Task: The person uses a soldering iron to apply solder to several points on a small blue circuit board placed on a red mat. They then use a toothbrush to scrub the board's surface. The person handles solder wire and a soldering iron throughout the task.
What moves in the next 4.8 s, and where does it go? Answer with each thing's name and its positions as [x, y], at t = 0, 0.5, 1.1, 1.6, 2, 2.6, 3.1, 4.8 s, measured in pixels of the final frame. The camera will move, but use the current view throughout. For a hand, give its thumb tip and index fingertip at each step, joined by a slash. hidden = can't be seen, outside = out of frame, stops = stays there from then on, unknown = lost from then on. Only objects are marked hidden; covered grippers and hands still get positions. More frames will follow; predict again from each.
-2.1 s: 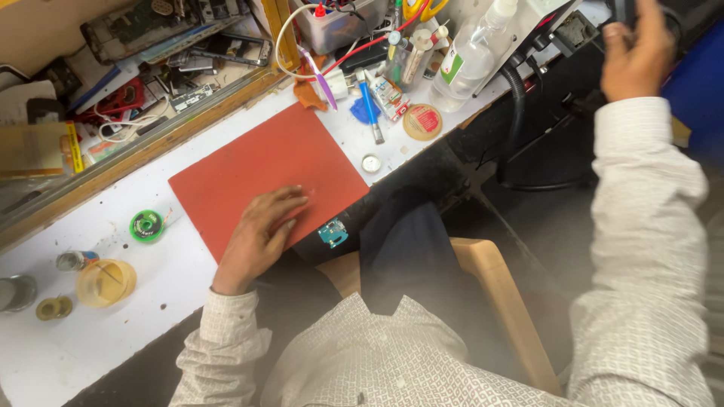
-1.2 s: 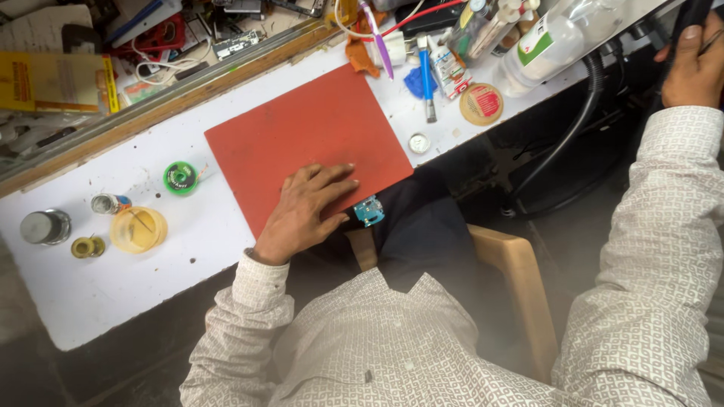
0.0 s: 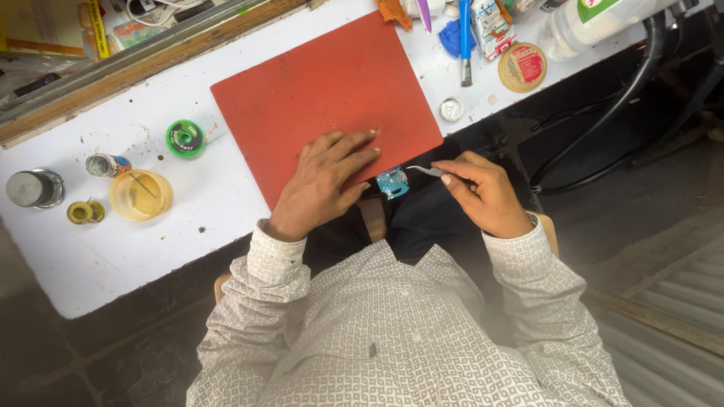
small blue circuit board: [391, 182] [391, 182] [396, 184] [407, 213] [399, 129] [346, 135] [369, 135] [360, 147]
metal tweezers: [436, 173] [432, 172] [430, 178] [453, 213] [446, 144] [396, 133] [450, 71] [464, 68]
left hand: [365, 190]/[374, 151] [367, 191]/[377, 153] [362, 181]/[363, 159] [345, 155]/[338, 132] [353, 177]/[340, 140] [328, 175]/[311, 137] [360, 151]/[365, 102] [367, 164]/[340, 135]
right hand: [445, 177]/[435, 163] [439, 173]/[428, 162] [440, 178]/[427, 173] [466, 211]/[452, 207] [457, 146]/[446, 136] [409, 128]/[405, 118] [446, 74]/[460, 61] outside

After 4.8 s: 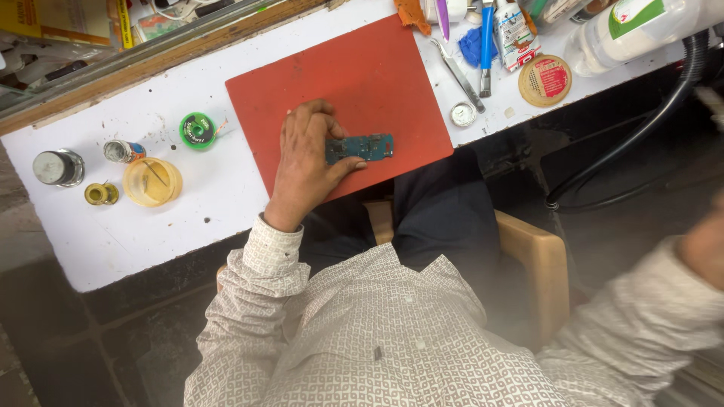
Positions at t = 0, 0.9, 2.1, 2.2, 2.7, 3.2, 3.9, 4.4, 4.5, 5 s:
small blue circuit board: [358, 148] [367, 160] [356, 146] [355, 145] [357, 146] [355, 145] [354, 145] [363, 139] [364, 146] [353, 151]
soldering iron: [710, 104] [537, 182] [457, 193] [454, 192] [455, 191] [452, 191] [490, 194] [504, 200] [507, 202] [473, 199]
left hand: [363, 165]/[337, 135] [361, 172]/[359, 150] [366, 167]/[356, 128] [366, 168]/[357, 128] [368, 169]/[359, 130] [367, 168]/[357, 130] [361, 165]/[350, 119] [360, 159]/[354, 132] [354, 152]/[350, 138] [353, 163]/[345, 137]
right hand: outside [543, 191]/[559, 187] [435, 187]/[440, 172] [431, 185]/[436, 170] [434, 184]/[437, 171] [429, 178]/[433, 170] [479, 186]/[485, 178] [497, 197]/[503, 189] [499, 197]/[504, 189] [458, 192]/[466, 182]

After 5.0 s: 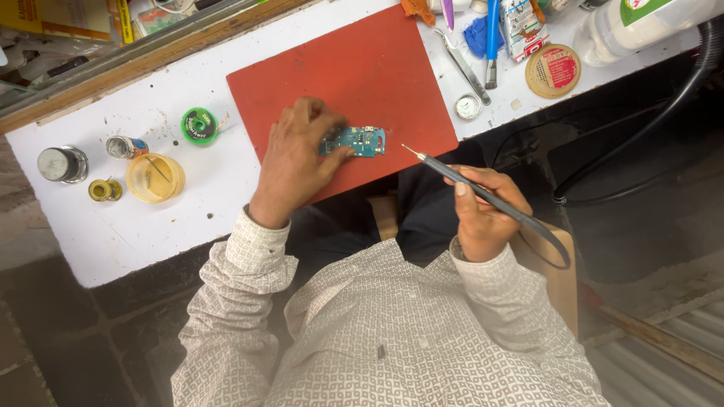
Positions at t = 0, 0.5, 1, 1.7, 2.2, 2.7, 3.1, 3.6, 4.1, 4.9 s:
soldering iron: [473, 189] [446, 173] [443, 172] [440, 174] [441, 173] [439, 175] [470, 167] [459, 176] [485, 180] [497, 197]
left hand: [351, 153]/[344, 127] [354, 161]/[347, 132] [354, 163]/[346, 133] [352, 163]/[345, 133] [353, 162]/[346, 132] [352, 161]/[345, 131] [352, 160]/[340, 132] [313, 130]/[305, 127] [226, 147]/[218, 145] [94, 173]/[74, 166]
right hand: [457, 182]/[466, 172] [423, 162]/[428, 151] [420, 159]/[425, 151] [416, 161]/[420, 152] [418, 161]/[422, 151] [418, 162]/[423, 156] [455, 156]/[456, 143] [445, 163]/[446, 148] [483, 174]/[478, 163] [492, 202]/[492, 186]

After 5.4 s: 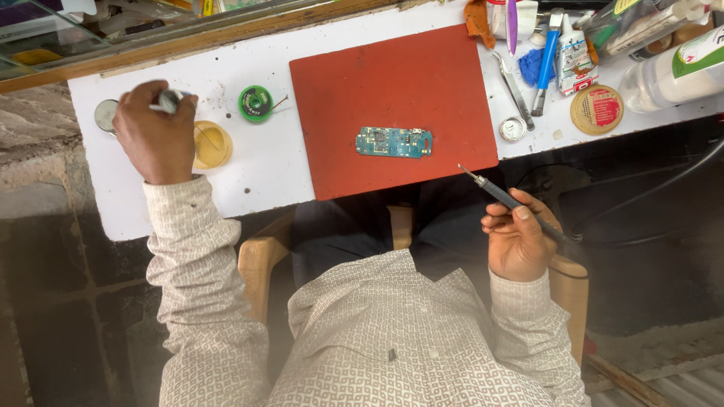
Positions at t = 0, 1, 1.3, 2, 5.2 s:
soldering iron: [515, 205] [513, 197] [511, 195] [513, 186] hidden
yellow solder wire spool: hidden hidden hidden [160, 147] [424, 183]
small blue and silver can: [173, 102] [184, 86] [191, 91] stops
left hand: [197, 97]/[167, 81] [210, 84]/[183, 65] [164, 91]/[135, 73] [178, 159]/[156, 142] [424, 195]/[423, 172]
right hand: [523, 209]/[517, 195] [523, 201]/[515, 186] [530, 196]/[518, 184] [531, 185]/[516, 176] outside

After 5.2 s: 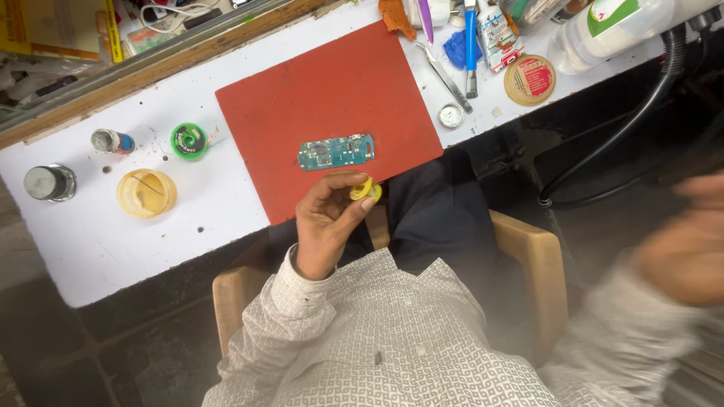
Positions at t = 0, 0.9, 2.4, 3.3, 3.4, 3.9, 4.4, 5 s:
soldering iron: hidden [431, 214] [461, 200] [458, 201] [458, 201] [455, 216] stops
yellow solder wire spool: [365, 191] [376, 211] [362, 197] [361, 198] [361, 198] [353, 197] [358, 202] [344, 200]
left hand: [369, 203]/[364, 181] [387, 226]/[381, 197] [375, 206]/[365, 188] [374, 208]/[364, 190] [375, 207]/[364, 189] [368, 208]/[355, 189] [372, 214]/[361, 194] [354, 211]/[340, 193]
right hand: [723, 227]/[704, 191] [398, 207]/[411, 202] [480, 190]/[441, 185] [478, 191]/[441, 188] [479, 191]/[441, 187] [461, 221]/[450, 200] [446, 237]/[443, 221] [449, 231]/[451, 210]

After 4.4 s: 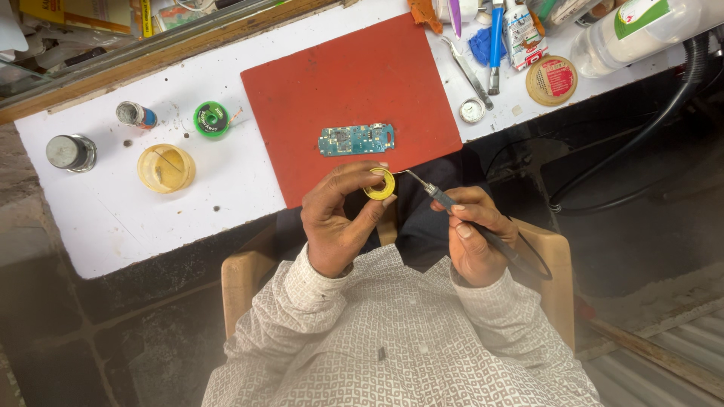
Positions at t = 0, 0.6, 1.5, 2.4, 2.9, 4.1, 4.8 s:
small blue circuit board: [356, 139] [356, 139] [356, 139] [367, 138] [363, 138] [378, 148] [377, 151]
soldering iron: [462, 214] [466, 211] [465, 173] [466, 171] [481, 180] [461, 182] [451, 177]
yellow solder wire spool: [379, 183] [365, 180] hidden [151, 187] stops
left hand: [388, 199]/[379, 178] [371, 195]/[358, 176] [153, 190]/[140, 194] [364, 163]/[353, 119] [367, 155]/[354, 123] [370, 140]/[361, 133] [374, 138]/[365, 138]
right hand: [459, 228]/[458, 211] [463, 222]/[467, 201] [450, 159]/[445, 153] [451, 155]/[446, 147] [474, 170]/[468, 162] [442, 167]/[437, 159] [431, 162]/[427, 156]

